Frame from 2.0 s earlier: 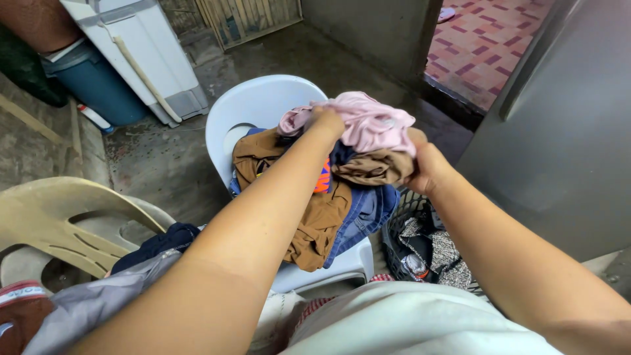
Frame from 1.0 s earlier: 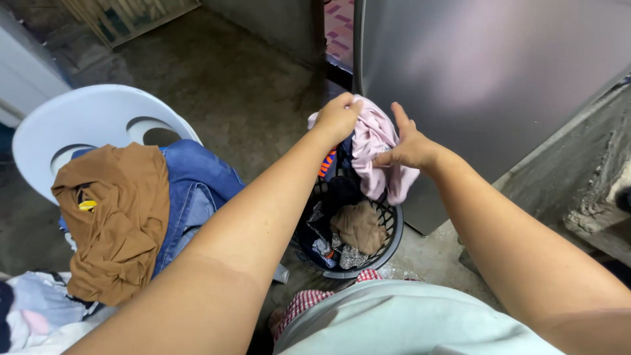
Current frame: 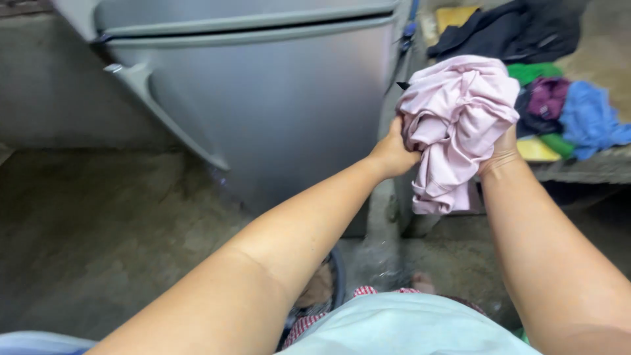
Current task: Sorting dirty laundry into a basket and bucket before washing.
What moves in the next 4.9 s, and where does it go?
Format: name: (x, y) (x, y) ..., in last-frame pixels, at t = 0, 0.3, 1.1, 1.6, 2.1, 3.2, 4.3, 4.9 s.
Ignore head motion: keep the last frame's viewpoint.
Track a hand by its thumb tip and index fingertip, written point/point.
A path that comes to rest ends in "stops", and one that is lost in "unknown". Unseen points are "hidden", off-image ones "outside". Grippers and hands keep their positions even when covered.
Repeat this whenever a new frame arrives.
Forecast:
light pink garment: (458, 123) (506, 72) (485, 30) hidden hidden hidden hidden hidden
brown shirt: outside outside outside outside outside (264, 223) (210, 344) (210, 344)
left hand: (422, 154)/(399, 116) (461, 62)/(456, 61) (415, 103)/(391, 73) (212, 213)/(201, 183) outside (198, 217)/(194, 220) outside (80, 309)/(72, 309)
right hand: (447, 118)/(426, 110) (558, 27)/(526, 16) (416, 92)/(412, 90) (239, 178)/(245, 176) (98, 337)/(89, 332) (276, 185)/(272, 183) outside/(111, 325) outside/(95, 329)

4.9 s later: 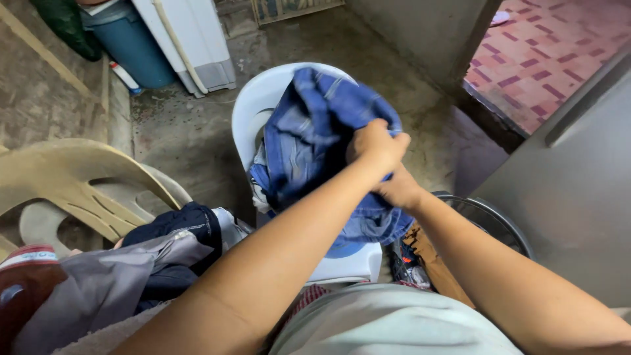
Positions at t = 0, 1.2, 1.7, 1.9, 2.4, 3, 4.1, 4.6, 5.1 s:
dark blue jeans: (325, 143) (521, 300) stops
light-wash denim shorts: hidden (294, 167) (294, 167) (294, 167) (311, 176) (311, 145) (318, 135) (318, 149) (318, 152)
black jacket with snap buttons: hidden (325, 140) (329, 136) (293, 130) (396, 172) stops
left hand: (402, 139)/(387, 133) (299, 180)/(281, 167) (317, 184)/(299, 166) (322, 173)/(309, 164) (308, 160)/(287, 152) (306, 113)/(299, 120) (242, 116)/(230, 142) (203, 111)/(188, 131) (256, 106)/(251, 102)
right hand: (359, 190)/(370, 154) (323, 200)/(321, 169) (387, 130)/(390, 123) (346, 151)/(345, 144) (333, 196)/(344, 176) (309, 181)/(333, 134) (364, 107)/(341, 100) (366, 79)/(362, 77) (349, 114)/(356, 92)

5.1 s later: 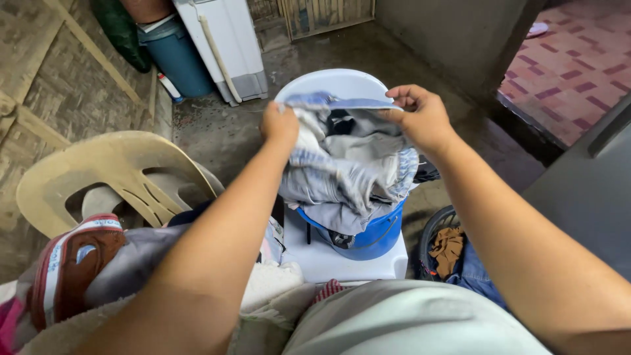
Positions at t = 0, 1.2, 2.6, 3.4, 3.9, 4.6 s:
light-wash denim shorts: (345, 153) (496, 267) (496, 267) (496, 267) (496, 267) hidden
black jacket with snap buttons: (426, 170) (426, 170) (410, 104) outside outside outside
left hand: (290, 108)/(285, 104) (489, 181)/(482, 159) (366, 183)/(346, 150) outside outside outside
right hand: (379, 115)/(386, 95) (479, 192)/(487, 188) (468, 108)/(474, 90) outside outside outside

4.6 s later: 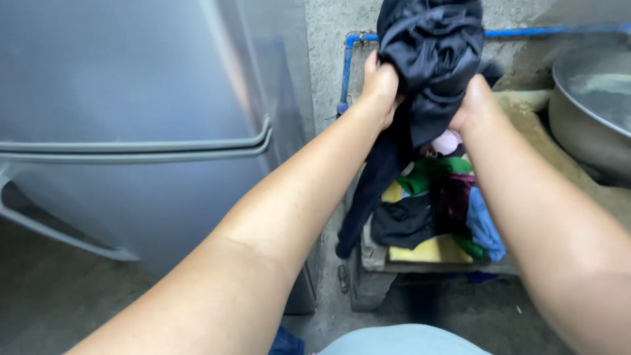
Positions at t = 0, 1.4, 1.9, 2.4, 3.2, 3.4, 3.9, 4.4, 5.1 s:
black jacket with snap buttons: (429, 64) (445, 95) stops
large metal basin: (595, 104) (595, 104) (595, 104) (595, 104) outside outside outside outside outside
left hand: (396, 56)/(392, 47) (444, 158)/(446, 167) (536, 170)/(538, 176) (607, 144)/(599, 156) (582, 128)/(573, 126) (586, 128)/(576, 126) (613, 144)/(593, 142) (620, 152)/(611, 152) (606, 146)/(555, 111)
right hand: (448, 55)/(419, 57) (491, 162)/(494, 150) (615, 195)/(619, 186) outside outside outside outside outside outside

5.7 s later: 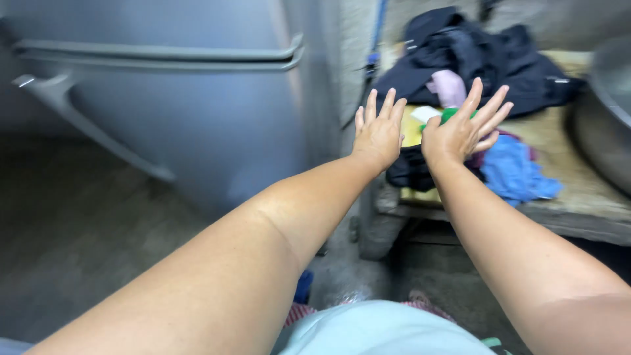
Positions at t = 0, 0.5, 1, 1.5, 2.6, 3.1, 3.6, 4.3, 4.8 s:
pale yellow underwear: hidden outside outside outside outside outside outside outside (15, 328)
left hand: (399, 140)/(401, 101) (217, 215)/(206, 186) (71, 318)/(53, 301) outside outside outside outside outside (9, 351)/outside
right hand: (436, 123)/(479, 82) (231, 182)/(229, 145) (88, 266)/(70, 254) outside outside (2, 301)/(12, 296) outside outside (63, 261)/(69, 268)

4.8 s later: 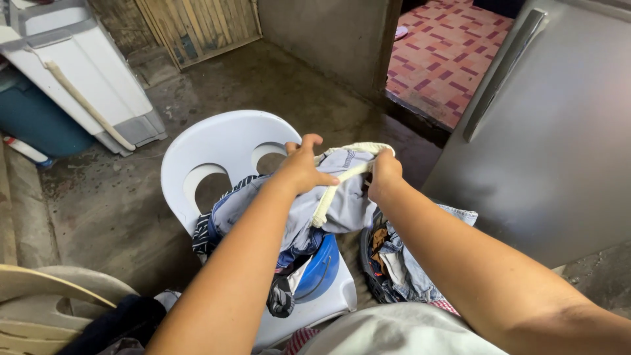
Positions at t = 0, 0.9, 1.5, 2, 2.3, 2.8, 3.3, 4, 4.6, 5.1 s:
grey garment with blue denim trim: (311, 205) (307, 194) (282, 154) (313, 147) (298, 154) (312, 194) (289, 186) (264, 180) (295, 178) (286, 169)
pale yellow underwear: (345, 173) (354, 161) (361, 148) (358, 174) (386, 132) (387, 148) (374, 160) (371, 135) (329, 163) (336, 112)
left hand: (333, 185)/(315, 144) (319, 179)/(295, 153) (250, 110)/(262, 108) (284, 95)/(305, 99) (249, 112)/(269, 112) (296, 154)/(279, 139) (267, 153)/(265, 140) (329, 180)/(319, 154) (305, 118)/(301, 122) (269, 123)/(254, 120)
right hand: (380, 147)/(368, 154) (367, 140)/(346, 136) (414, 152)/(409, 146) (355, 131)/(324, 146) (413, 132)/(388, 138) (425, 118)/(406, 124) (433, 144)/(416, 143) (420, 86)/(405, 96) (345, 139)/(339, 146) (363, 84)/(380, 74)

